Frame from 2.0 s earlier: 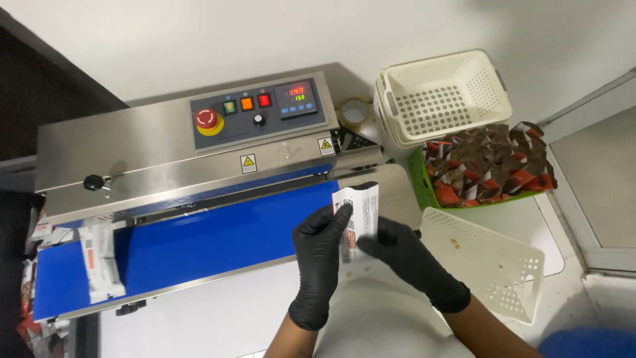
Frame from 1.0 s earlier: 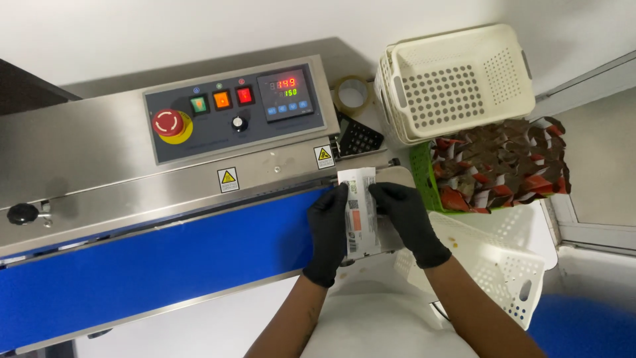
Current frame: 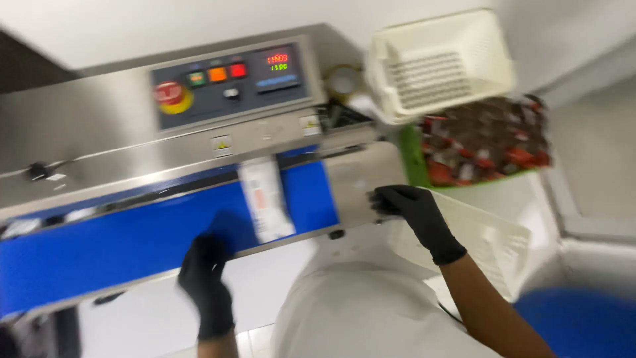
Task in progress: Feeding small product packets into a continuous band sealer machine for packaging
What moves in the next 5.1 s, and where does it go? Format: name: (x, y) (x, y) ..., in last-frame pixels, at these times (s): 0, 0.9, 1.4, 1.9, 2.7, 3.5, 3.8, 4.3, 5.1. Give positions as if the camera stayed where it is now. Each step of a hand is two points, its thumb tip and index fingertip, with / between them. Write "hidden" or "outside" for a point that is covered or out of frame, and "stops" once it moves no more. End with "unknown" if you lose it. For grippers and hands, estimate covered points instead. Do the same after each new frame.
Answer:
green basket of open packets: (477, 144) (473, 144) (533, 167) (545, 192) (478, 210) (480, 216) (507, 211) (481, 205) (486, 211)
white perforated basket: (467, 244) (459, 243) (473, 247) (435, 225) hidden hidden hidden hidden (440, 230)
left hand: (215, 246)/(213, 238) (401, 242)/(384, 237) (398, 244)/(391, 254) (391, 224)/(394, 231) (421, 249)/(401, 219) (468, 284)/(448, 259) (481, 243)/(479, 255) (472, 267)/(467, 249) (457, 270)/(440, 214)
right hand: (383, 191)/(375, 189) (499, 165)/(484, 172) (437, 203)/(443, 181) (493, 235)/(492, 223) (513, 274)/(501, 268) (542, 216)/(545, 208) (575, 190)/(567, 177) (539, 186)/(523, 188) (496, 246)/(487, 234)

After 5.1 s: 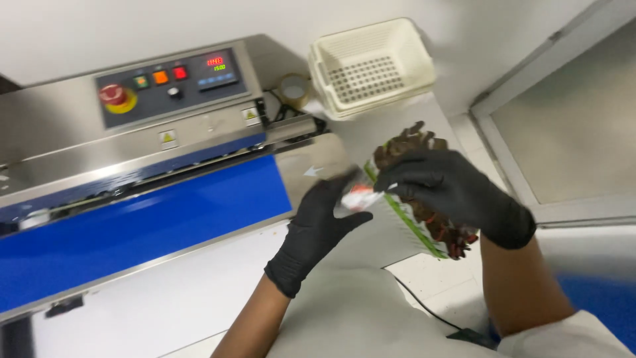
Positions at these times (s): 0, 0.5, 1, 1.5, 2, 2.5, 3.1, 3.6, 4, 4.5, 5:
white and orange packet: (360, 197) (247, 206) (244, 156) (248, 123) (227, 153) (21, 194) (21, 194) (21, 194) (21, 194) hidden hidden
white and orange packet: hidden hidden hidden hidden hidden hidden (299, 167) (249, 137) (250, 127) (233, 159) (44, 184)
left hand: (375, 219)/(355, 171) (301, 187)/(298, 187) (272, 163)/(266, 175) (271, 135)/(273, 144) (209, 168)/(210, 165) (220, 195)/(225, 190) (347, 204)/(324, 158) (283, 145)/(276, 149) (275, 137)/(274, 145) (207, 169)/(207, 168) (268, 179)/(261, 169)
right hand: (390, 181)/(381, 171) (286, 244)/(284, 233) (281, 208)/(285, 193) (288, 138)/(294, 138) (279, 142)/(282, 137) (382, 165)/(390, 160) (350, 174)/(344, 161) (284, 204)/(285, 190) (282, 139)/(290, 140) (271, 138)/(275, 137) (372, 153)/(377, 147)

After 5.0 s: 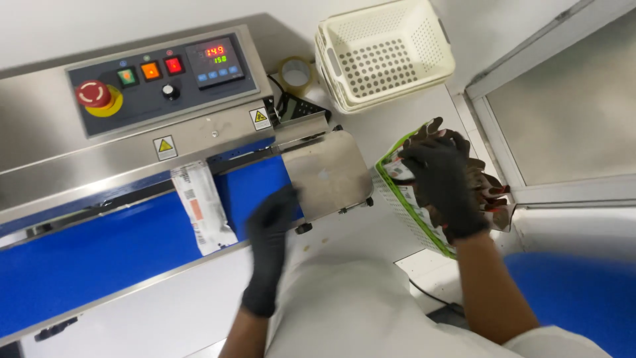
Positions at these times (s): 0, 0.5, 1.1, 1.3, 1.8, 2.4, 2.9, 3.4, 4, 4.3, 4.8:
white and orange packet: (399, 167) (349, 184) (313, 172) (306, 164) (279, 178) (221, 197) (221, 197) (221, 197) (221, 197) hidden hidden
white and orange packet: hidden hidden hidden hidden hidden hidden (364, 191) (319, 185) (285, 180) (253, 190) (253, 190)
left hand: (291, 197)/(282, 184) (380, 201)/(340, 167) (308, 162)/(304, 164) (298, 146)/(297, 149) (255, 154)/(255, 157) (207, 228)/(210, 218) (379, 215)/(364, 190) (316, 164)/(307, 166) (259, 147)/(261, 151) (208, 193)/(204, 191) (358, 206)/(335, 173)
right hand: (400, 163)/(405, 156) (341, 239)/(339, 207) (320, 166)/(321, 153) (317, 151)/(321, 148) (284, 152)/(289, 149) (411, 194)/(408, 183) (383, 215)/(385, 171) (321, 180)/(325, 164) (284, 145)/(290, 143) (337, 148)/(340, 138) (402, 175)/(401, 171)

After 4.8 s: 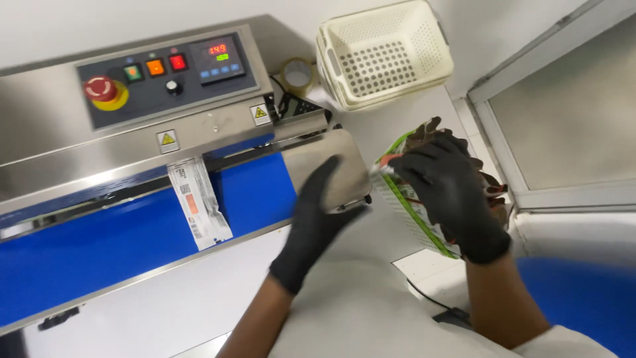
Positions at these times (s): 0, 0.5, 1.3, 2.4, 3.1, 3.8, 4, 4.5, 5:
white and orange packet: hidden (320, 189) (225, 54) outside outside outside outside outside hidden
white and orange packet: hidden hidden hidden (403, 174) (301, 181) (279, 174) (280, 176) (292, 175) (286, 159)
left hand: (349, 198)/(326, 166) (352, 185)/(327, 162) (293, 144)/(292, 148) (276, 212)/(278, 198) (314, 166)/(305, 165) (261, 155)/(262, 158) (266, 158)/(264, 161) (287, 159)/(285, 168) (273, 139)/(276, 150)
right hand: (390, 167)/(389, 164) (335, 212)/(331, 171) (312, 142)/(316, 142) (411, 166)/(415, 167) (307, 219)/(310, 207) (294, 221)/(289, 204) (292, 224)/(289, 199) (308, 159)/(311, 154) (294, 138)/(301, 137)

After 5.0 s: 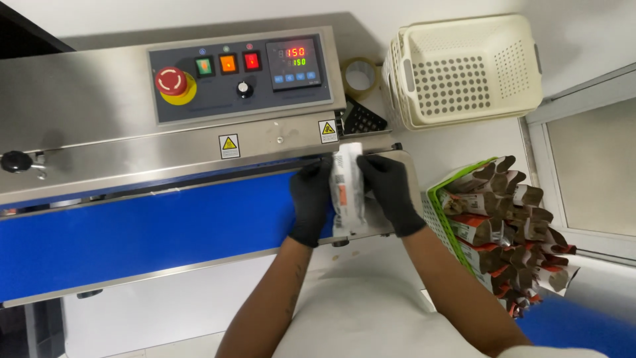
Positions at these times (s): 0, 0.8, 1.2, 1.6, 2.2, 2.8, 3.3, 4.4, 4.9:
white and orange packet: (349, 189) (264, 202) (264, 202) (264, 202) (264, 202) (264, 202) hidden hidden hidden
white and orange packet: hidden hidden hidden (439, 328) (385, 258) (372, 221) (344, 189) (149, 288) (149, 288)
white and orange packet: hidden hidden hidden hidden hidden hidden hidden outside (406, 325)
left hand: (332, 157)/(333, 168) (273, 229)/(276, 220) (324, 241)/(330, 241) (422, 307)/(421, 261) (409, 262)/(393, 237) (363, 195)/(356, 195) (328, 160)/(325, 164) (431, 285)/(417, 251) (424, 259)/(399, 240)
right hand: (356, 161)/(362, 158) (476, 186)/(481, 171) (453, 210)/(450, 200) (457, 303)/(441, 300) (360, 291)/(356, 269) (379, 197)/(380, 191) (349, 163)/(354, 162) (467, 295)/(465, 275) (363, 302)/(362, 284)

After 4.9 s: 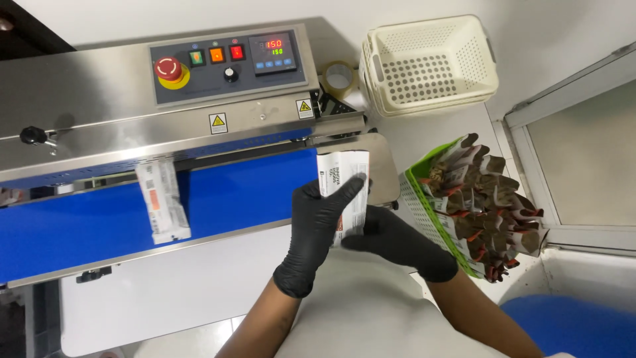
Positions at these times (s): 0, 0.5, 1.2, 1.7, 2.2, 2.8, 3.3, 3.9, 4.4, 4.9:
white and orange packet: (344, 194) (341, 151) (289, 164) (106, 152) (106, 152) (106, 152) (106, 152) hidden hidden hidden
white and orange packet: hidden hidden hidden (445, 168) (375, 183) (348, 162) (313, 161) (251, 166) stops
white and orange packet: hidden hidden hidden hidden hidden hidden hidden hidden (408, 209) (355, 170)
left hand: (376, 180)/(358, 173) (349, 148)/(342, 154) (257, 154)/(257, 157) (261, 178)/(262, 174) (390, 198)/(373, 185) (346, 149)/(342, 151) (296, 138)/(295, 140) (259, 195)/(260, 187) (399, 220)/(398, 188) (353, 154)/(342, 147)
right hand: (335, 240)/(334, 227) (353, 161)/(356, 156) (329, 143)/(332, 141) (446, 173)/(448, 165) (389, 224)/(392, 173) (356, 157)/(359, 150) (317, 137)/(323, 137) (426, 179)/(431, 175) (424, 210)/(420, 182) (346, 215)/(347, 205)

